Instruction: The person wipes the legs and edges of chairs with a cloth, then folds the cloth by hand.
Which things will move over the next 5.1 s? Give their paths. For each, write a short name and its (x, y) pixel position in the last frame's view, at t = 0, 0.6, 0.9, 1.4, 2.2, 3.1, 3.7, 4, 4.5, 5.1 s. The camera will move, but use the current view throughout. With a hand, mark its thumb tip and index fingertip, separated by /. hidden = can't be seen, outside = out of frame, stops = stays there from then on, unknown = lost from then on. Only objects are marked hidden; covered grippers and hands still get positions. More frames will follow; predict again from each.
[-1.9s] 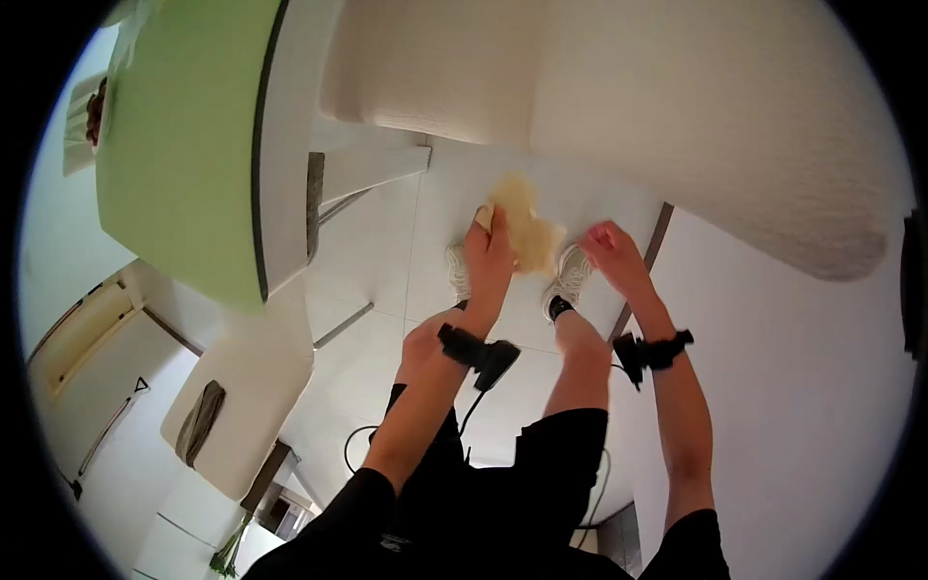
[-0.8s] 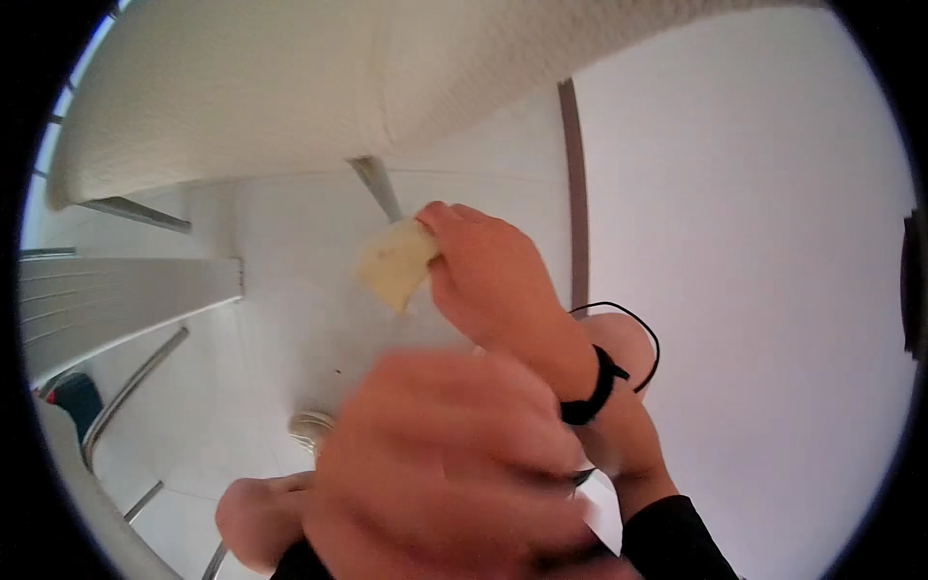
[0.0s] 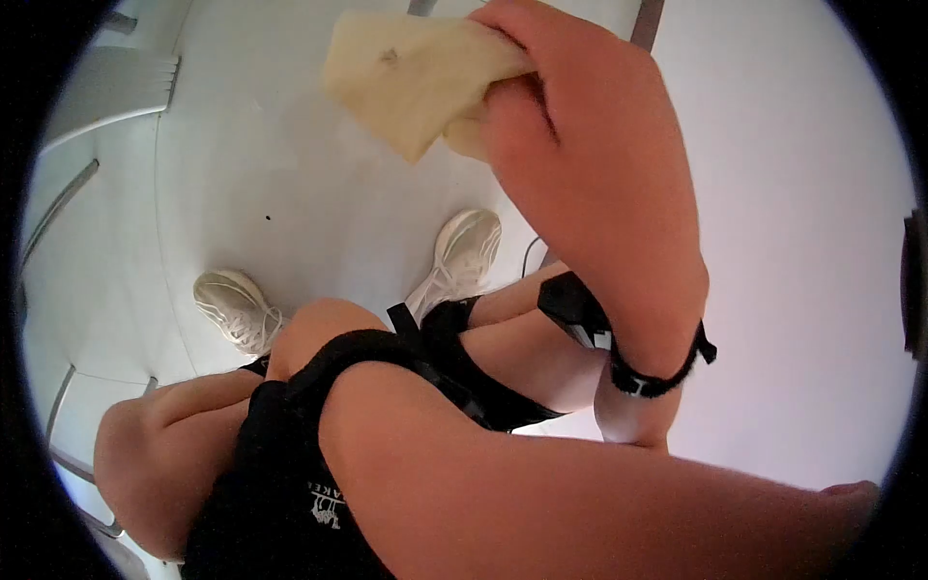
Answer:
pale yellow cloth: (413, 80) outside outside outside hidden hidden hidden hidden hidden hidden
left hand: (746, 526)/(772, 484) (885, 343)/(889, 304) unknown
right hand: (514, 85)/(519, 74) outside (593, 17)/outside outside unknown

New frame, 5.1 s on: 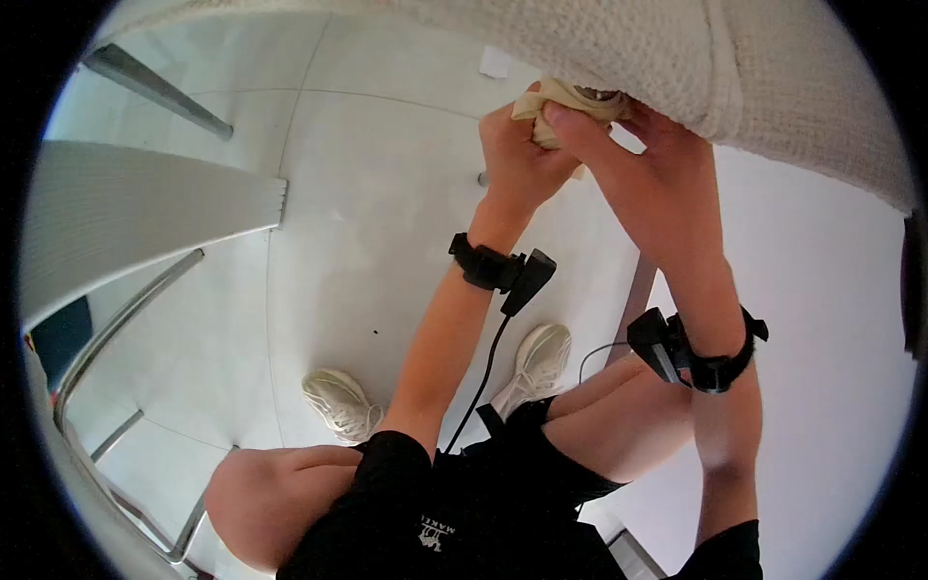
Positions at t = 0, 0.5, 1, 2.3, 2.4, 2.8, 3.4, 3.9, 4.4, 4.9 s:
pale yellow cloth: (558, 106) (551, 100) (542, 110) (503, 142) (500, 137) (505, 135) (562, 58) (600, 57) (591, 78) (571, 100)
left hand: (592, 120)/(578, 105) (585, 118)/(569, 107) (576, 131)/(556, 124) (532, 151)/(523, 141) (527, 159)/(521, 148) (546, 145)/(532, 123) (640, 68)/(593, 58) (625, 75)/(599, 58) (604, 78)/(581, 74) (589, 99)/(571, 90)
right hand: (558, 122)/(574, 88) (547, 119)/(561, 92) (536, 135)/(554, 116) (498, 159)/(503, 133) (491, 158)/(496, 131) (504, 162)/(520, 131) (526, 83)/(561, 27) (516, 39)/(548, 6) (526, 68)/(547, 40) (523, 94)/(529, 75)

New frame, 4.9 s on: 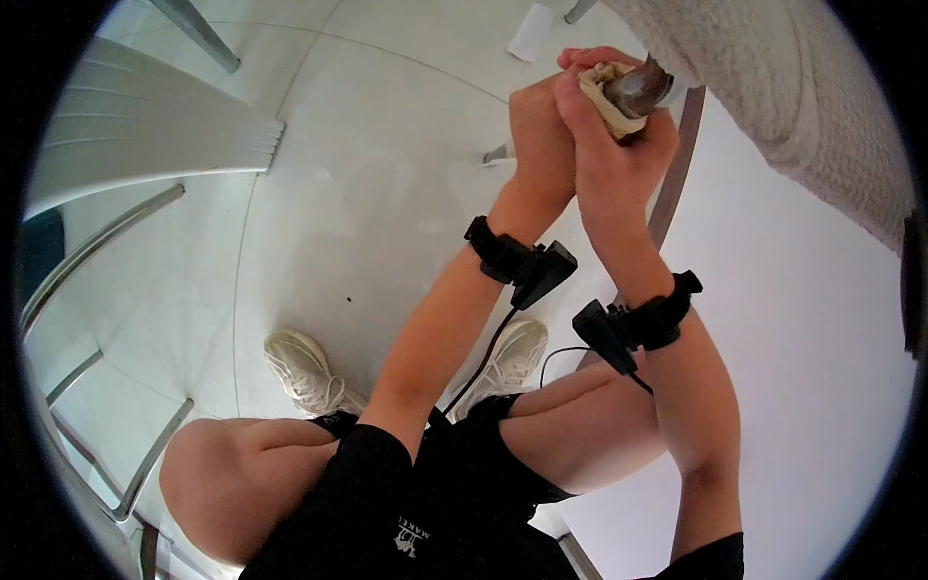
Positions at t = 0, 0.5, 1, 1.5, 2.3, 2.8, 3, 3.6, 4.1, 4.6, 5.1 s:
pale yellow cloth: (609, 101) (592, 106) (548, 83) (579, 49) (643, 85) (626, 81) (639, 93) (611, 116) (579, 132) (558, 119) (622, 75)
left hand: (625, 105)/(608, 92) (612, 110)/(588, 109) (583, 87)/(549, 81) (638, 52)/(594, 38) (697, 120)/(677, 95) (688, 92)/(655, 82) (698, 125)/(667, 86) (662, 132)/(620, 115) (627, 149)/(575, 135) (614, 137)/(586, 112) (677, 90)/(641, 75)
right hand: (566, 84)/(575, 67) (558, 90)/(565, 79) (516, 84)/(544, 70) (555, 68)/(599, 30) (595, 79)/(664, 48) (604, 89)/(625, 56) (607, 100)/(626, 82) (576, 134)/(593, 85) (554, 155)/(560, 105) (539, 138)/(539, 106) (596, 69)/(613, 41)

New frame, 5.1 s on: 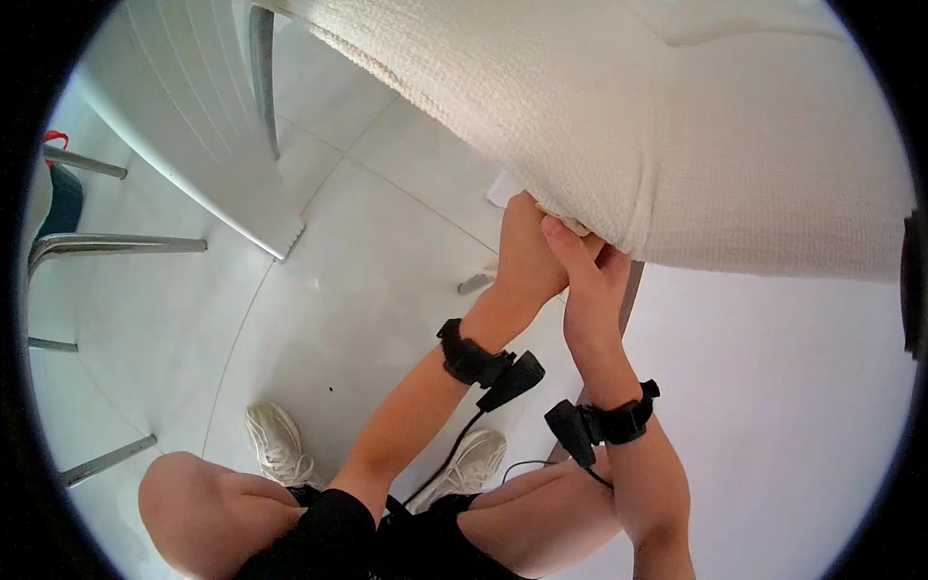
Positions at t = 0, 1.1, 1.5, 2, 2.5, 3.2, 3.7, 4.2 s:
pale yellow cloth: (568, 222) (524, 270) (507, 258) (571, 209) (521, 247) (499, 265) (491, 276) (541, 325)
left hand: (609, 228)/(586, 219) (557, 274)/(542, 257) (539, 264)/(518, 252) (606, 218)/(570, 200) (547, 244)/(517, 244) (518, 274)/(497, 259) (496, 294)/(479, 279) (559, 341)/(557, 333)
right hand: (546, 221)/(565, 196) (496, 285)/(497, 272) (488, 270)/(501, 254) (549, 212)/(566, 186) (501, 259)/(518, 238) (482, 276)/(496, 270) (476, 307)/(499, 312) (553, 337)/(549, 292)

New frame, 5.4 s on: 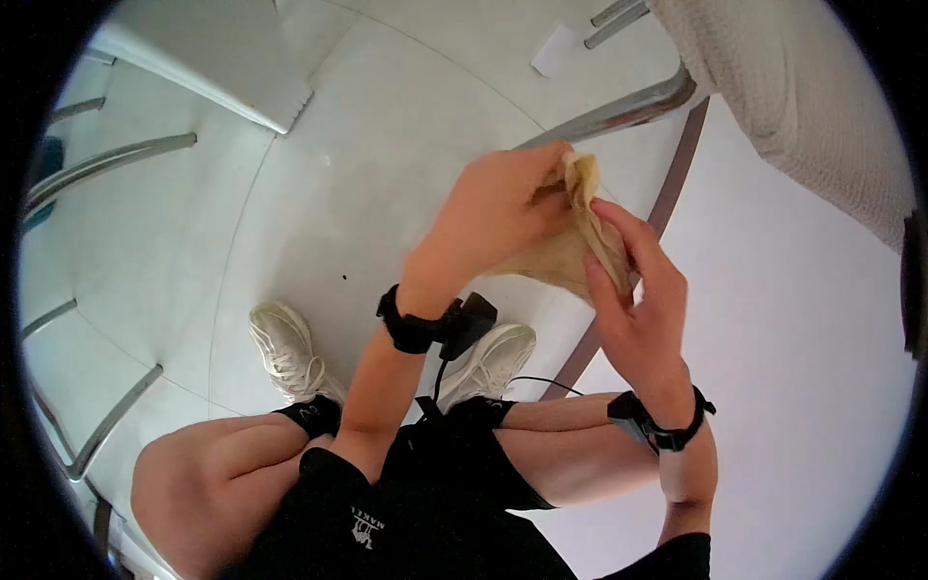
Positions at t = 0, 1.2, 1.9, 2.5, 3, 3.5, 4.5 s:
pale yellow cloth: (577, 232) (691, 263) (606, 131) (695, 87) hidden hidden (645, 143)
left hand: (559, 192)/(566, 169) (658, 283)/(682, 224) (592, 137)/(591, 94) (694, 154)/(673, 86) (683, 141)/(680, 80) (655, 150)/(655, 101) (626, 138)/(618, 104)
right hand: (599, 257)/(600, 209) (708, 243)/(704, 216) (689, 218)/(695, 206) (720, 147)/(733, 117) (683, 138)/(702, 111) (654, 127)/(672, 108) (595, 116)/(603, 107)

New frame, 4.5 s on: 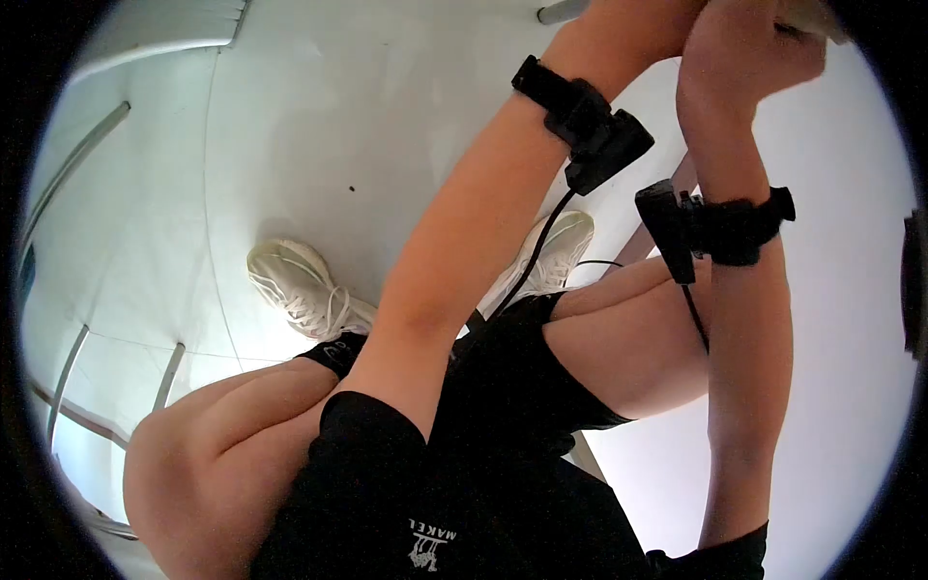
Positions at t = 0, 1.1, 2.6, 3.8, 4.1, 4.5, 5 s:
pale yellow cloth: (812, 17) hidden outside outside outside hidden hidden

